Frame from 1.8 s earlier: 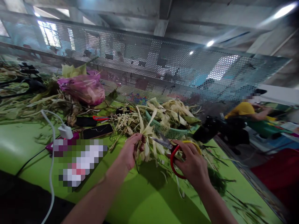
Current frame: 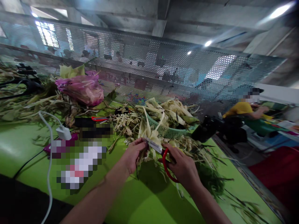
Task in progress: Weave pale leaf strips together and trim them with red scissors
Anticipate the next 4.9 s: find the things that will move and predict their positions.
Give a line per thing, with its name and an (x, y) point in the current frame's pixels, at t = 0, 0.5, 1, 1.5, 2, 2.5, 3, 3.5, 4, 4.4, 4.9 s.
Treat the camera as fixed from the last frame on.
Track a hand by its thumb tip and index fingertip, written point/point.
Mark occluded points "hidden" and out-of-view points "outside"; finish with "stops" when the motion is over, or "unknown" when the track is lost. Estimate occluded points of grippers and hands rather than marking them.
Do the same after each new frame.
red and yellow handled scissors: (164, 154) (179, 146) (179, 158) (182, 163) stops
woven pale leaf strips: (150, 138) (145, 133) (145, 134) (148, 138) (148, 137) (151, 137) (167, 145) (177, 143) (185, 147) (181, 150) (181, 154)
left hand: (149, 143)/(148, 141) (145, 137)/(144, 137) (145, 138)/(144, 139) (146, 141)/(147, 142) (147, 141)/(147, 143) (149, 140)/(148, 140) (164, 153)/(165, 149) (178, 146)/(174, 148) (183, 151)/(178, 154) (181, 150)/(178, 155) (184, 153)/(182, 157)
right hand: (165, 157)/(162, 145) (176, 149)/(178, 139) (178, 149)/(178, 144) (91, 177)/(85, 180) (83, 179)/(78, 179) (160, 147)/(160, 144) (168, 150)/(165, 143) (186, 146)/(184, 144) (192, 147)/(189, 145) (187, 153)/(184, 152) (187, 155)/(180, 152)

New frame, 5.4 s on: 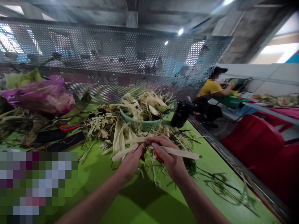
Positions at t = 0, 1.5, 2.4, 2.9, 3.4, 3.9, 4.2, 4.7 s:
woven pale leaf strips: (148, 144) (141, 143) (146, 144) (141, 144) (143, 143) (144, 147) (145, 149) (142, 148)
left hand: (144, 144)/(148, 150) (139, 140)/(144, 141) (145, 142)/(145, 150) (139, 139)/(141, 145) (143, 140)/(143, 150) (146, 150)/(147, 155) (146, 156)/(150, 159) unknown
right hand: (154, 144)/(148, 140) (154, 143)/(151, 141) (151, 145)/(148, 143) (148, 149)/(142, 146) (150, 147)/(146, 136) (147, 150)/(141, 141) (142, 154)/(140, 142) (148, 153)/(146, 150)

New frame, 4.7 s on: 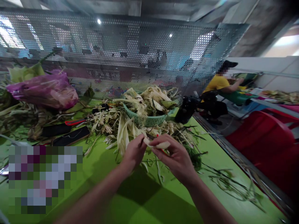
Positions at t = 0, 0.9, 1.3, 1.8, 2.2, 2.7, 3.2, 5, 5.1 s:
woven pale leaf strips: (148, 142) (152, 144) (148, 144) (150, 139) (155, 140) (150, 138) (148, 135) (154, 142) (154, 142)
right hand: (154, 148)/(152, 144) (155, 144)/(155, 141) (154, 147)/(151, 147) (153, 143)/(151, 143) (157, 137)/(157, 139) (155, 139)/(158, 136) (155, 137)/(151, 139) unknown

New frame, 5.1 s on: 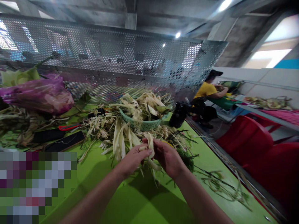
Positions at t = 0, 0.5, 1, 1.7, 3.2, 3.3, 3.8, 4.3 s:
woven pale leaf strips: (149, 146) (152, 146) (150, 144) (148, 148) (145, 153) (145, 153) (138, 139) (136, 139)
left hand: (153, 150)/(155, 153) (157, 151)/(158, 152) (151, 149)/(154, 152) (150, 151)/(150, 154) (150, 160)/(149, 161) (150, 161)/(149, 161) (138, 134)/(138, 136) (136, 135)/(136, 133)
right hand: (154, 141)/(147, 140) (152, 142)/(156, 146) (158, 138)/(158, 137) (152, 144)/(151, 146) (149, 153)/(143, 148) (149, 153)/(143, 147) (146, 150)/(146, 149) (136, 151)/(136, 150)

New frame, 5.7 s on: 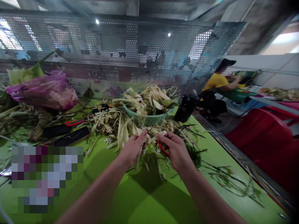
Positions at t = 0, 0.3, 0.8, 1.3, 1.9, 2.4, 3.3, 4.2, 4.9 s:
woven pale leaf strips: (148, 138) (149, 139) (154, 142) (154, 145) (159, 151) (162, 154) (147, 136) (143, 137) (146, 137)
left hand: (147, 130)/(145, 139) (160, 145)/(158, 140) (161, 148)/(162, 146) (161, 153)/(163, 153) (167, 159)/(161, 163) (171, 166)/(164, 169) (147, 132)/(149, 134) (143, 130)/(147, 132) (145, 133)/(145, 135)
right hand: (159, 134)/(161, 139) (158, 136)/(158, 134) (160, 134)/(162, 136) (158, 136)/(158, 136) (157, 137)/(159, 140) (160, 135)/(161, 138) (148, 143)/(152, 145) (152, 149)/(152, 152) (154, 138)/(155, 140)

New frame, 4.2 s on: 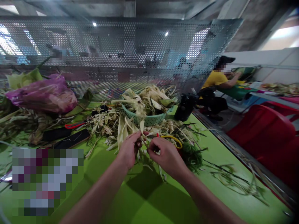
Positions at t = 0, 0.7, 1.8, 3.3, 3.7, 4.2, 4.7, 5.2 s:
woven pale leaf strips: (143, 138) (146, 138) (150, 141) (150, 138) (149, 137) (154, 141) (152, 147) (155, 151)
left hand: (142, 131)/(146, 133) (145, 134)/(145, 135) (149, 140)/(150, 136) (150, 137)/(150, 140) (149, 135)/(147, 140) (159, 144)/(160, 140) (159, 151)/(159, 155) (163, 156)/(161, 160)
right hand: (152, 150)/(152, 153) (154, 138)/(154, 141) (159, 134)/(158, 135) (156, 138)/(157, 141) (155, 140)/(157, 143) (158, 136)/(159, 139) (154, 141)/(154, 141) (153, 142)/(154, 143)

